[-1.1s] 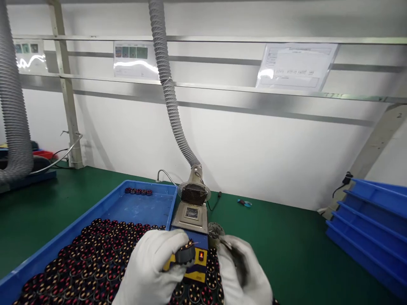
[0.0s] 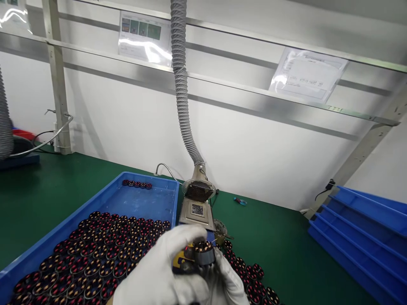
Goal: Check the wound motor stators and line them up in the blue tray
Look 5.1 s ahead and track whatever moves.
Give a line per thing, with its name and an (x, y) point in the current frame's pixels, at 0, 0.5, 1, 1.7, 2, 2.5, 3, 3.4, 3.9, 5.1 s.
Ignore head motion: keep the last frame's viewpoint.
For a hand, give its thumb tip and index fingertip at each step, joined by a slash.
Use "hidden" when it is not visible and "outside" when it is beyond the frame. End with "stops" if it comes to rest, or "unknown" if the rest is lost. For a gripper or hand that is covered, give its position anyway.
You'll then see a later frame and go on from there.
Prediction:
wound motor stator: (204, 252) (194, 261) (199, 259) (207, 258) (204, 267) (205, 266) (207, 264) (205, 264) (202, 263) (199, 265)
left hand: (191, 264)/(205, 235) (196, 244)/(198, 248) (184, 253)/(192, 249) (197, 275)/(203, 236) (200, 276)/(206, 256) (191, 267)/(201, 269) (191, 264)/(201, 267) (204, 249)/(208, 240) (195, 250)/(194, 239) (187, 233)/(187, 223)
right hand: (216, 251)/(203, 245) (206, 255)/(199, 240) (207, 253)/(199, 240) (220, 255)/(204, 245) (214, 256)/(197, 247) (216, 259)/(202, 245) (217, 261)/(207, 241) (193, 270)/(196, 271) (196, 267)/(205, 267) (195, 271)/(199, 275)

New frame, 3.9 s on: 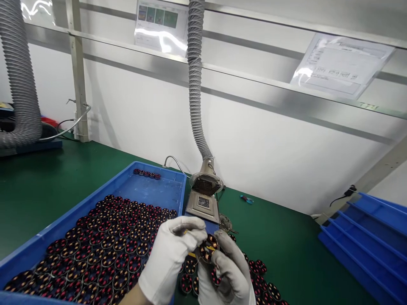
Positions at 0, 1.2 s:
left hand: (203, 236)/(202, 225) (197, 218)/(197, 211)
right hand: (202, 252)/(213, 252) (201, 255)/(207, 259)

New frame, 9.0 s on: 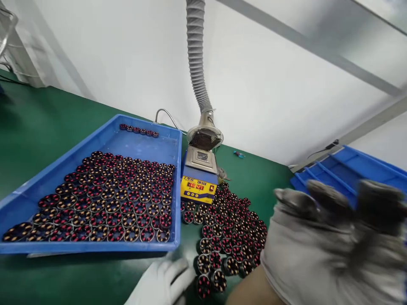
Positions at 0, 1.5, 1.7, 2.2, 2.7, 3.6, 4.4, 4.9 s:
wound motor stator: hidden (224, 195) (230, 209) (225, 213) (223, 194) (213, 189) (210, 190) (209, 184)
left hand: (175, 279)/(196, 266) (227, 206)/(222, 186) (240, 215)/(231, 196) (206, 210)/(224, 196) (215, 194)/(220, 190) (206, 183)/(213, 186) (207, 200)/(221, 174) (203, 184)/(212, 177)
right hand: (369, 224)/(385, 199) (234, 217)/(224, 186) (243, 205)/(232, 203) (262, 217)/(233, 210) (260, 187)/(268, 192) (221, 188)/(208, 172) (223, 182)/(210, 173) (213, 184)/(208, 173)

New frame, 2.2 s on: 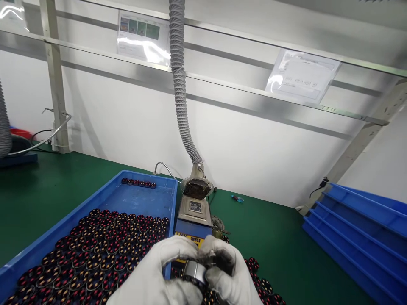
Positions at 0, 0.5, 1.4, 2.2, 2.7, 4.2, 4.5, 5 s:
wound motor stator: (195, 274) (191, 252) (185, 247) (186, 248) (184, 241) (187, 248) (184, 253) (183, 244)
left hand: (185, 273)/(199, 254) (183, 253)/(190, 248) (177, 241)/(184, 244) (184, 260)/(192, 231) (178, 242)/(183, 235) (170, 245)/(178, 238) (167, 247)/(169, 247) (162, 242)/(167, 240)
right hand: (210, 272)/(199, 269) (228, 242)/(232, 248) (190, 245)/(185, 229) (196, 239)/(188, 229) (189, 242)/(187, 229) (197, 244)/(185, 231) (194, 249)/(184, 232) (189, 247)/(191, 229)

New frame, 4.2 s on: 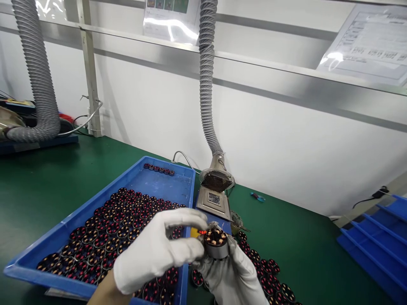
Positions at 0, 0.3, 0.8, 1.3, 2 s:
wound motor stator: (216, 242) (215, 248) (212, 238) (212, 242) (206, 247)
left hand: (199, 236)/(207, 231) (196, 238)/(200, 239) (191, 232)/(198, 232) (199, 221)/(200, 212) (206, 229)/(205, 212)
right hand: (228, 240)/(212, 224) (227, 246)/(213, 225) (218, 242)/(218, 223) (210, 248)/(221, 248) (204, 252)/(214, 253)

